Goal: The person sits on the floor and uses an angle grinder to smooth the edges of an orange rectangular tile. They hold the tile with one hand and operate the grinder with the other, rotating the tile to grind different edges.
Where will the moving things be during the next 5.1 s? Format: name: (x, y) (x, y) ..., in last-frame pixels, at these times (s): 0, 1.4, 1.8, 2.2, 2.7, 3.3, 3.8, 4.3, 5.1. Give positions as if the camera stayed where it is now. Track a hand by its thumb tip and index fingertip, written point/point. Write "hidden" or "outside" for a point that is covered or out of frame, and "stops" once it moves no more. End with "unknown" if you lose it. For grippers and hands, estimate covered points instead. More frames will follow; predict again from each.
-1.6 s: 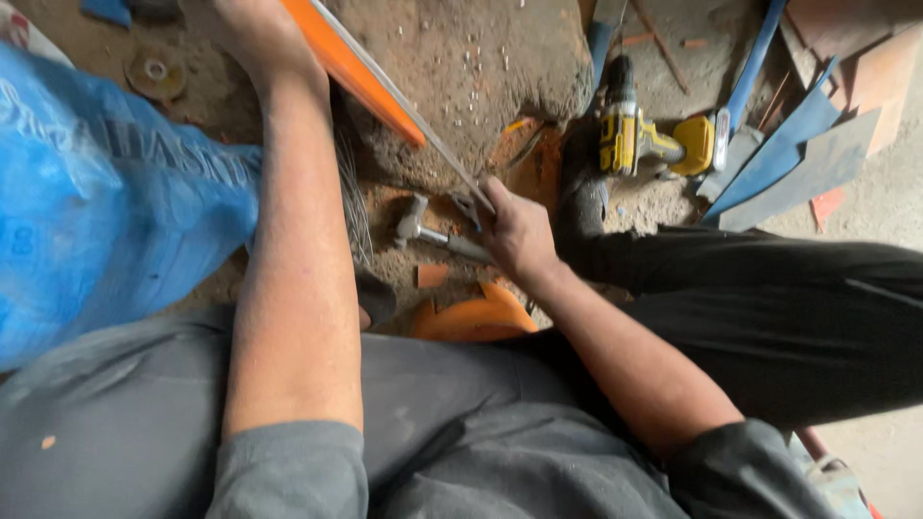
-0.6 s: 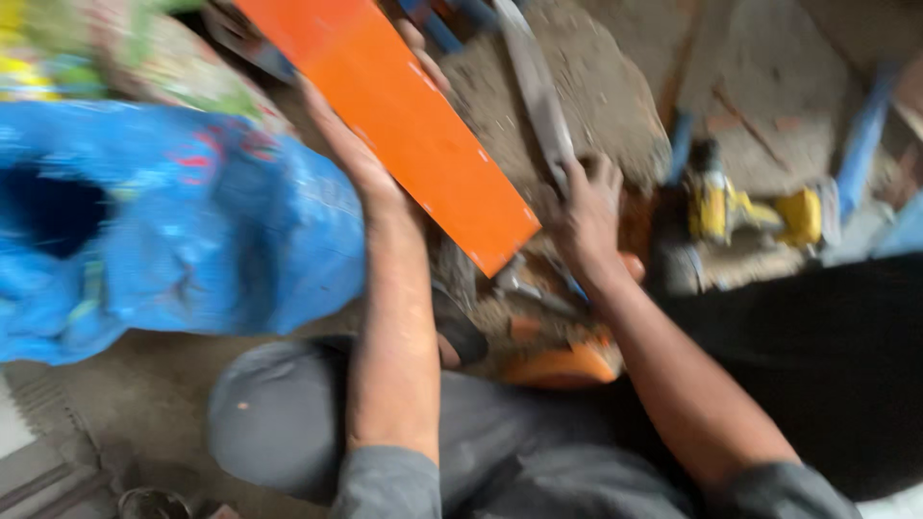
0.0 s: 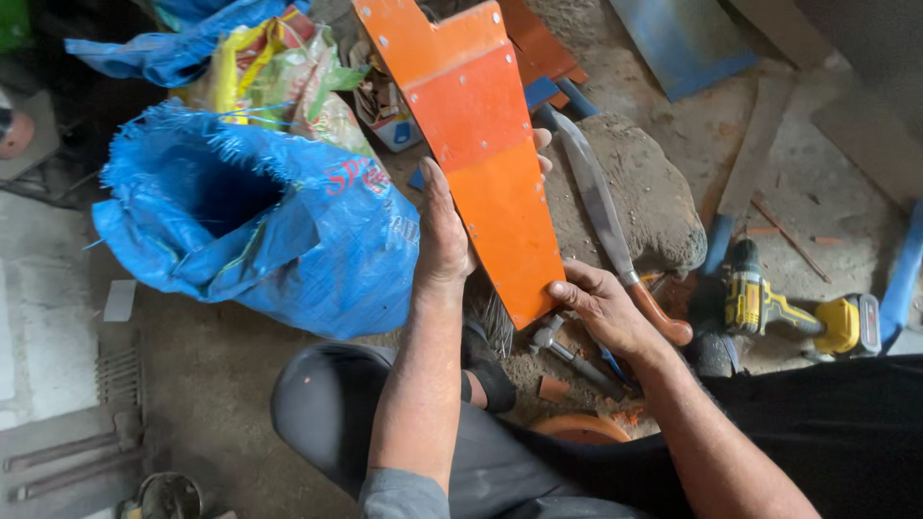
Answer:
orange riveted sheath: (483, 159) (452, 200) (459, 214) (494, 223) (497, 232) (506, 223) (602, 192) (548, 245) (471, 185)
left hand: (416, 159)/(518, 132) (466, 223)/(420, 172) (464, 229)/(470, 177) (468, 229)/(514, 182) (429, 202)/(500, 168) (447, 210)/(521, 178) (588, 270)/(590, 213) (568, 288)/(599, 232) (454, 220)/(511, 194)
right hand: (552, 287)/(534, 272) (534, 327)/(541, 315) (532, 324)/(534, 302) (544, 304)/(533, 299) (566, 299)/(540, 297) (578, 293)/(573, 275) (686, 212)/(693, 201) (682, 235)/(674, 237) (721, 214)/(714, 215)

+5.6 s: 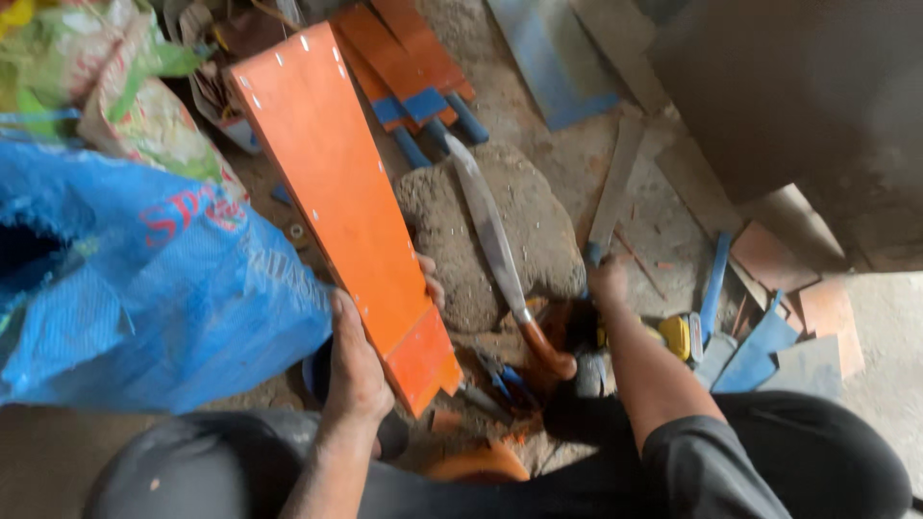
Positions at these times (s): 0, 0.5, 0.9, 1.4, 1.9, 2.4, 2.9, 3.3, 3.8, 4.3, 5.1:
orange riveted sheath: (350, 216) (344, 246) (330, 277) (292, 291) (287, 299) (269, 299) (264, 309) (272, 309) (324, 303) (303, 337) (566, 162)
machete with blue handle: (614, 187) (619, 193) (635, 195) (584, 467) (597, 477) (600, 462) (598, 452) (531, 462) (445, 481) (449, 484) (639, 236)
left hand: (327, 293)/(406, 254) (318, 277)/(426, 261) (299, 269)/(399, 244) (233, 268)/(317, 244) (223, 279)/(302, 254) (214, 285)/(295, 259) (205, 294)/(287, 261) (235, 303)/(319, 261) (276, 289)/(361, 254) (256, 320)/(353, 266) (328, 307)/(352, 282)
right hand: (584, 253)/(600, 256) (613, 245)/(625, 241) (620, 241)/(627, 233) (737, 517)/(748, 474) outside/(762, 499) outside/(767, 502) outside/(757, 500) outside/(655, 506) (518, 506)/(537, 445) (474, 456)/(496, 415) (646, 268)/(653, 251)

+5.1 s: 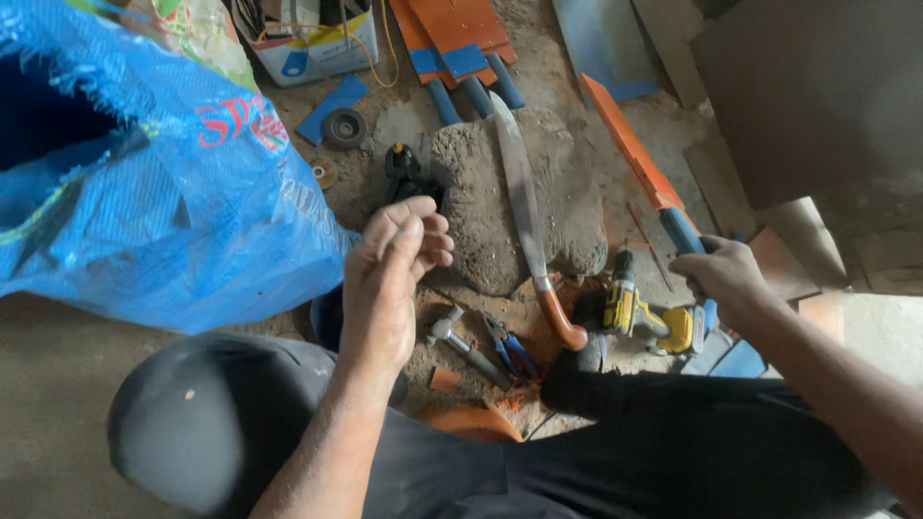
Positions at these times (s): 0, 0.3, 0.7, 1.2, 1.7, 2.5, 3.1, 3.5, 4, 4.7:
orange riveted sheath: (632, 144) (598, 65) outside (576, 127) stops
machete with blue handle: (678, 231) (623, 169) (545, 111) (519, 118) stops
left hand: (411, 225)/(432, 208) (474, 253)/(488, 247) (493, 280)/(496, 276) (463, 322)/(457, 318) (350, 403)/(348, 396) (311, 402)/(293, 376) (325, 403)/(309, 381) (324, 423)/(310, 402) (317, 433)/(302, 400) (313, 421)/(300, 396)
right hand: (672, 266)/(678, 253) (619, 194)/(628, 190) (538, 123)/(551, 107) (579, 93)/(582, 89) (599, 250)/(598, 222) (523, 340)/(529, 307) (455, 418)/(447, 399) (427, 405)/(431, 394) (420, 392)/(427, 382) (444, 384)/(437, 365)

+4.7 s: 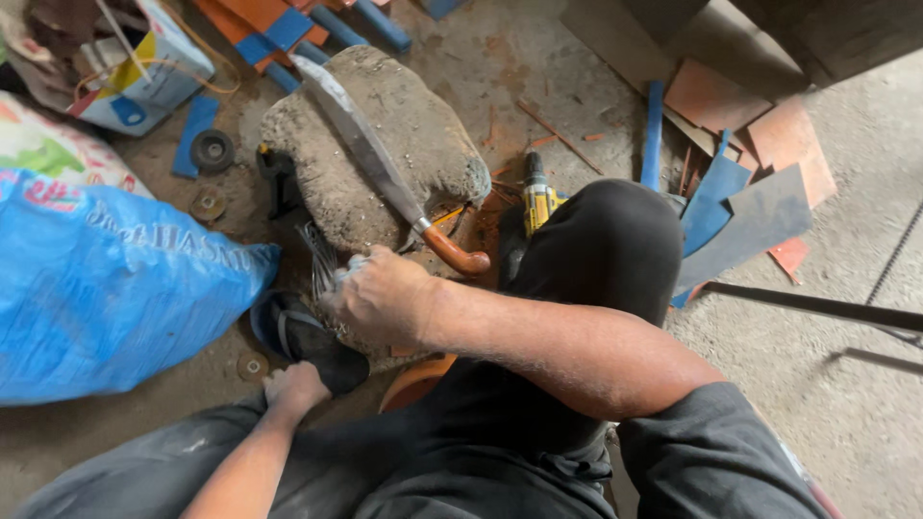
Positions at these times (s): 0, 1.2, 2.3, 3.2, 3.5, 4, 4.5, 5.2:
curved knife with wooden handle: (379, 169) (379, 169) (379, 169) (379, 169) (379, 169) (380, 166) (351, 169) (383, 135)
left hand: (324, 391)/(306, 376) (325, 379)/(312, 368) (358, 388)/(370, 372) (342, 387)/(341, 381) (347, 384)/(356, 373) (331, 386)/(334, 373) (221, 261)/(215, 252) (31, 273)/(46, 259)
right hand: (353, 313)/(343, 300) (369, 316)/(356, 307) (383, 316)/(357, 297) (400, 204)/(380, 135) (424, 231)/(423, 196) (418, 220)/(422, 198) (376, 199)/(379, 178) (347, 280)/(372, 267)

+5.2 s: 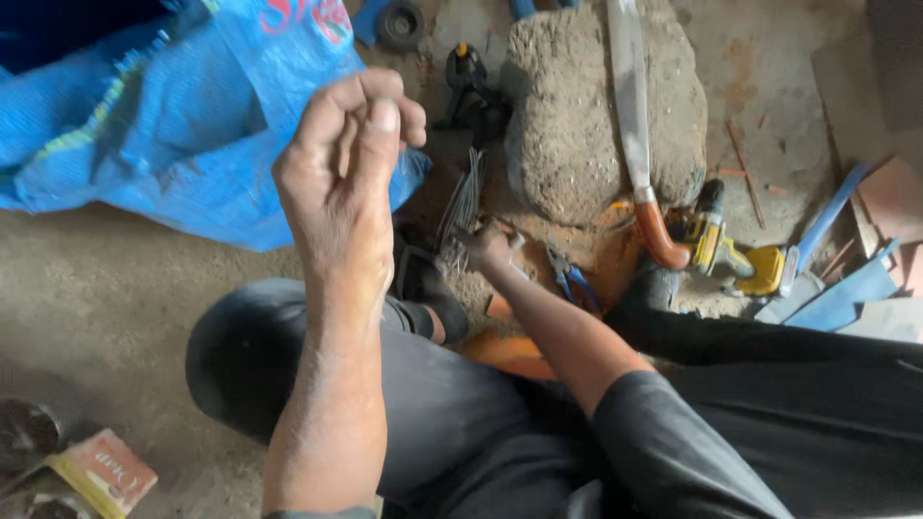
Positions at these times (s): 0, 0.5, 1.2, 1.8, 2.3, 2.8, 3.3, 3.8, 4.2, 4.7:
curved knife with wooden handle: (635, 130) (635, 130) (635, 130) (635, 130) (635, 130) (618, 117) (605, 132) (603, 130) (593, 134) (614, 132)
bundle of metal wires: (461, 213) (481, 216) (618, 211) (527, 184) (457, 188) (456, 194) (456, 195) (446, 171) (439, 239) (417, 127)
left hand: (390, 114)/(400, 105) (420, 146)/(420, 122) (565, 184)/(550, 157) (506, 149)/(491, 131) (454, 160)/(434, 146) (454, 168)/(438, 155) (461, 162)/(438, 157) (450, 144)/(433, 156) (449, 199)/(436, 194) (436, 97)/(406, 97)
right hand: (453, 238)/(476, 237) (487, 234)/(486, 217) (560, 286)/(578, 227) (579, 281)/(588, 253) (610, 226)/(636, 195) (602, 217)/(624, 206) (580, 232)/(607, 214) (583, 231)/(596, 222) (574, 227)/(590, 218) (586, 237)/(606, 229)

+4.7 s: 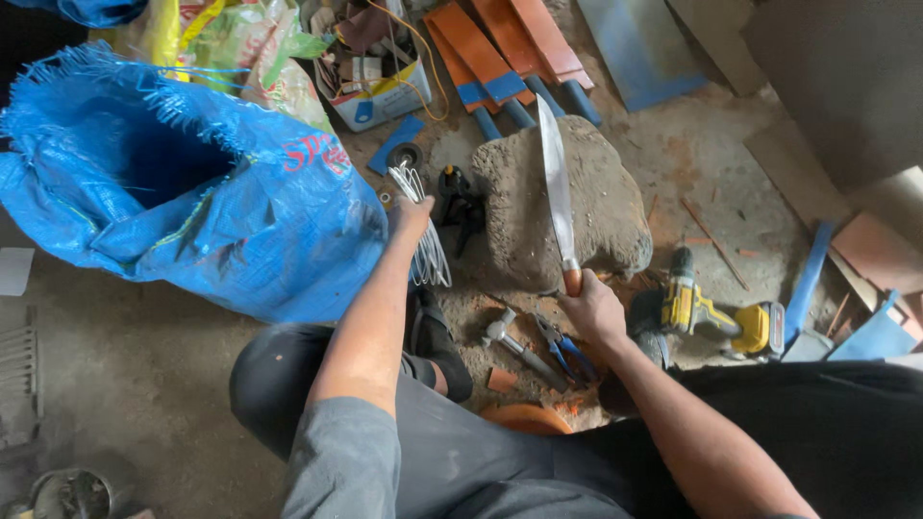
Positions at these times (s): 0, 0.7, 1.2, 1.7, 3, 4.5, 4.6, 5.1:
orange riveted sheath: (548, 40) (548, 40) (548, 40) (548, 40) (548, 40) (402, 118) (395, 116) (437, 126)
curved knife with wooden handle: (561, 209) outside hidden hidden hidden hidden hidden hidden
machete with blue handle: (580, 101) (580, 101) (580, 101) (580, 101) (580, 101) (471, 301) (464, 298) (485, 318)
bundle of metal wires: (420, 226) (444, 231) (444, 231) (444, 231) (444, 231) hidden hidden hidden
yellow cordless drill: (714, 313) (714, 313) (714, 313) (714, 313) (714, 313) (714, 313) (714, 313) (688, 334)
left hand: (433, 202)/(412, 205) (548, 179)/(538, 181) (590, 200)/(585, 171) (589, 221)/(586, 198) (576, 236)/(572, 215) (454, 142)/(467, 126) (451, 137)/(459, 120) (496, 132)/(507, 125)
right hand: (562, 295)/(579, 286) outside outside unknown

